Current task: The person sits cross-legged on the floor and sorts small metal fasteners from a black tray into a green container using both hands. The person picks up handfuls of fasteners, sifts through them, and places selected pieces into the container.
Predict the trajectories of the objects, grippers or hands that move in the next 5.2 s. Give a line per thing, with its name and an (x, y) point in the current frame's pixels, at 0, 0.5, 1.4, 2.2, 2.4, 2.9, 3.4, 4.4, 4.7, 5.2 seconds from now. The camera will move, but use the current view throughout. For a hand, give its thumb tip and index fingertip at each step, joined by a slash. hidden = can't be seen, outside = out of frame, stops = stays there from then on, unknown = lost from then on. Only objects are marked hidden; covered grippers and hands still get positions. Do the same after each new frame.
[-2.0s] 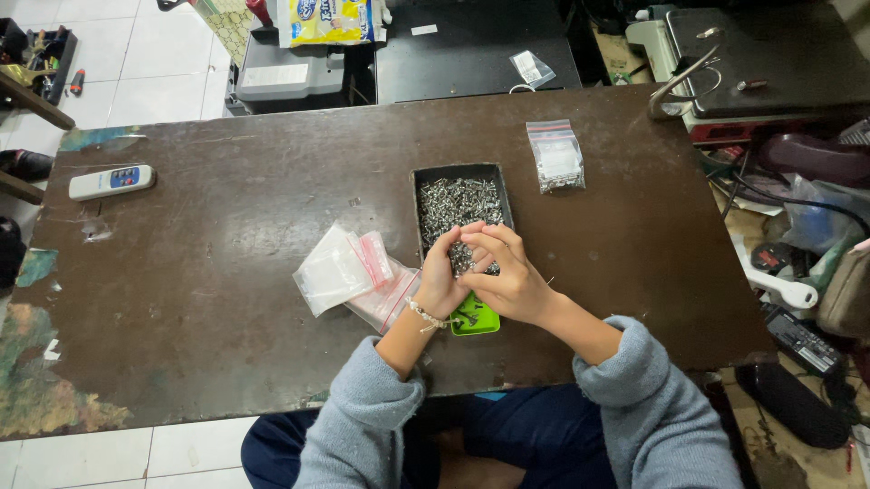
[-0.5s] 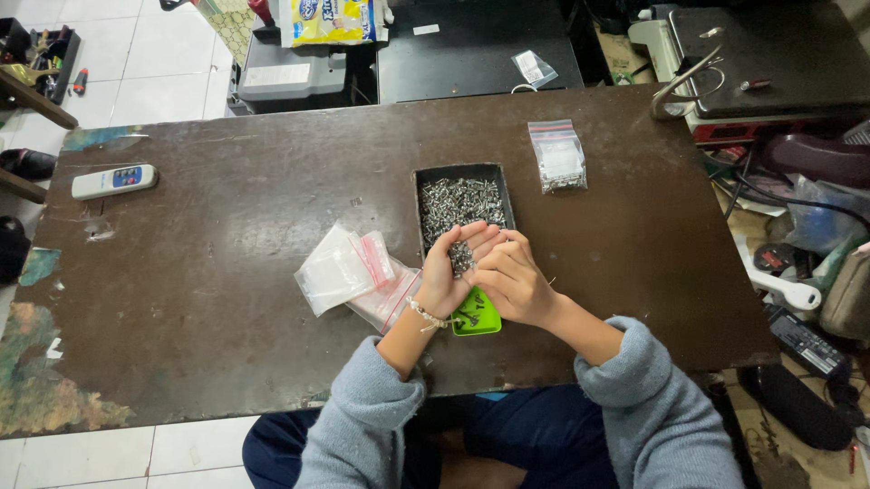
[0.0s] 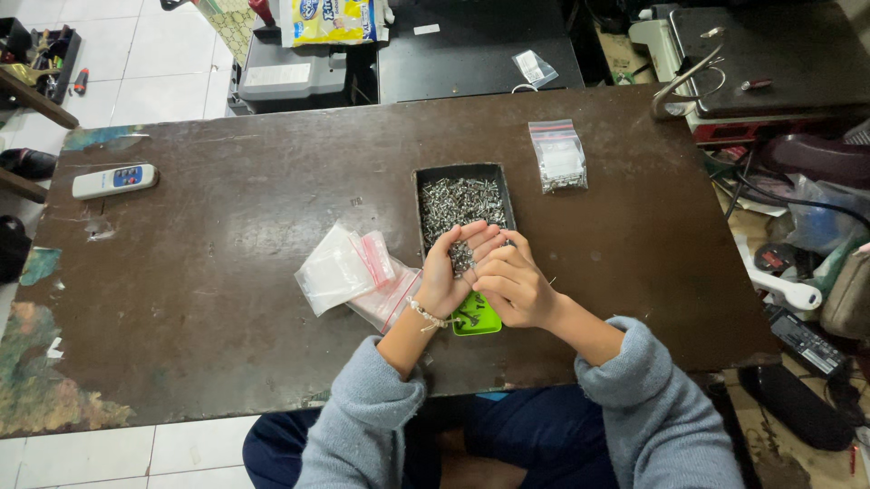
right hand: (475, 284)/(473, 288) (479, 286)/(480, 287) (484, 284)/(474, 288) (477, 264)/(472, 253) (475, 265)/(475, 261) (475, 265)/(475, 263) (487, 269)/(486, 270) (484, 293)/(471, 293) (481, 297)/(469, 301) (481, 301)/(469, 300)

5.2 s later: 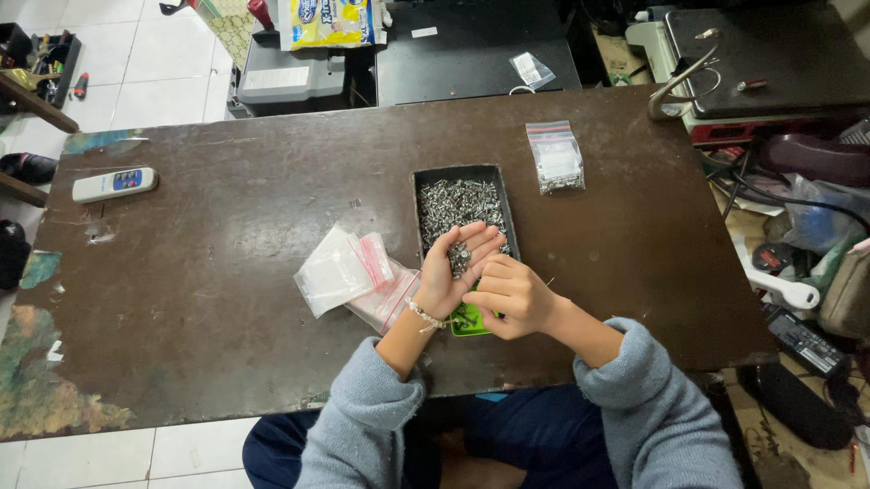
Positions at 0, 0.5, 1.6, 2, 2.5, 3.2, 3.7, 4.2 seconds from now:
right hand: (479, 301)/(468, 300) (479, 302)/(468, 302) (482, 265)/(478, 264) (468, 271)/(466, 267) (468, 271)/(466, 273) (467, 289)/(474, 282) (469, 289)/(472, 284) (471, 282)/(467, 278)

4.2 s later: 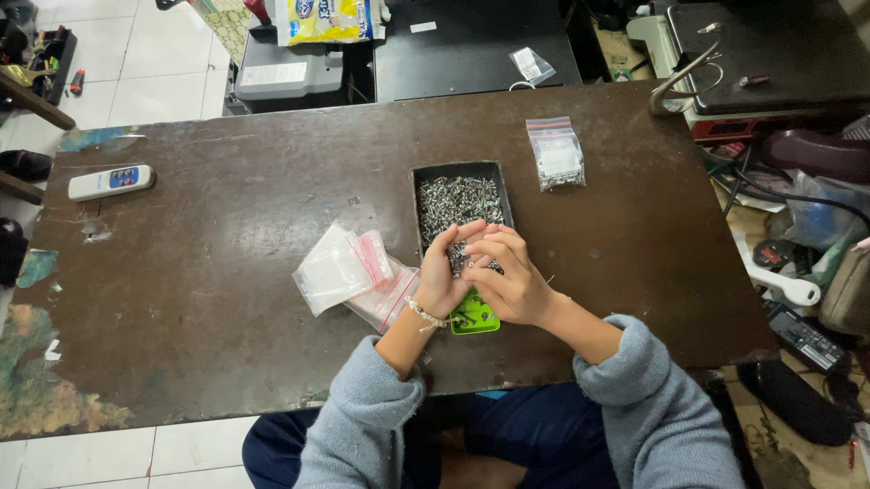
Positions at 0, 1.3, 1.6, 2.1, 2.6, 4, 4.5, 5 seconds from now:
right hand: (471, 280)/(467, 277) (468, 283)/(455, 273) (472, 285)/(466, 283) (476, 278)/(465, 277) (483, 282)/(476, 287) (491, 272)/(473, 274) stops

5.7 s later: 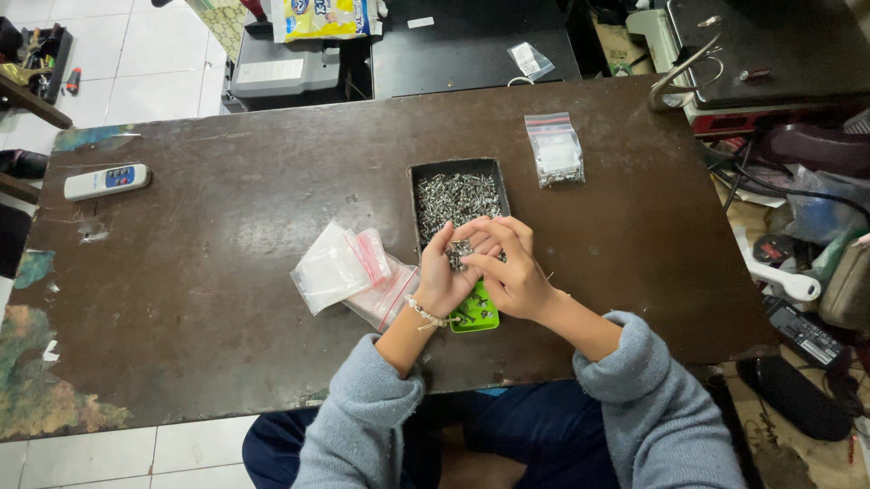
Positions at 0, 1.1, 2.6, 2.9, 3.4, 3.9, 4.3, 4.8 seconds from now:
right hand: (487, 265)/(464, 261) (479, 272)/(474, 287) (487, 264)/(465, 271) (486, 266)/(466, 276) (489, 262)/(476, 274) (493, 255)/(476, 262) (495, 257)/(476, 265) (481, 265)/(475, 281)

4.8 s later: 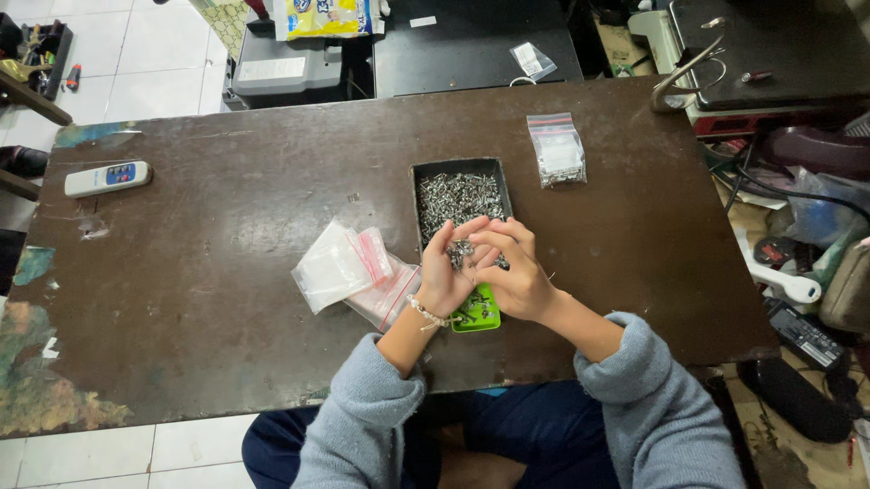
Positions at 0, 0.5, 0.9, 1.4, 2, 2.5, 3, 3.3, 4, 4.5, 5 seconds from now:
right hand: (484, 265)/(477, 280) (486, 259)/(472, 269) (494, 254)/(473, 261) (499, 252)/(472, 252) (497, 260)/(473, 255) (496, 264)/(475, 268) (495, 265)/(474, 268) (489, 269)/(467, 265) (493, 268)/(472, 267) (495, 263)/(477, 260) (496, 260)/(480, 259)

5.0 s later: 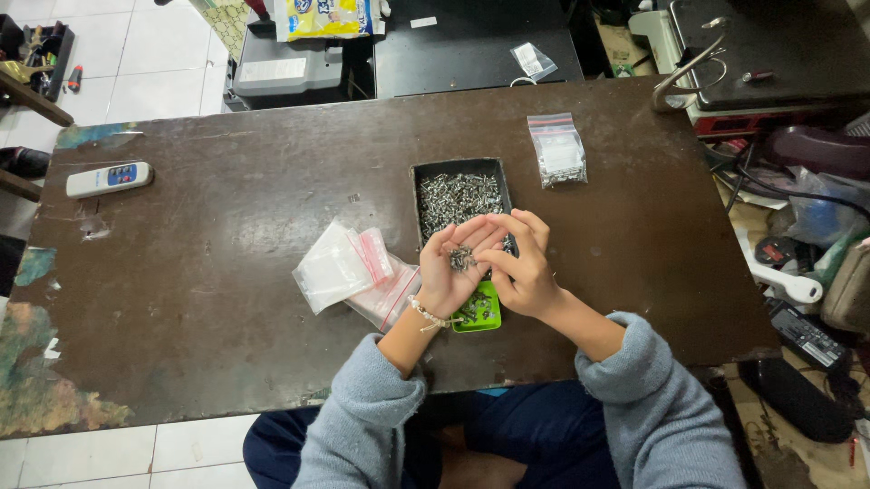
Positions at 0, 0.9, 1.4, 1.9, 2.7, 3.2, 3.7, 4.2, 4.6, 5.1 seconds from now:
left hand: (454, 227)/(484, 215) (440, 220)/(482, 214) stops
right hand: (497, 261)/(481, 259) (485, 273)/(467, 269) (489, 274)/(471, 273) (490, 284)/(477, 290) (490, 272)/(467, 271) (490, 277)/(471, 279) (492, 268)/(473, 266) (491, 270)/(472, 271) stops

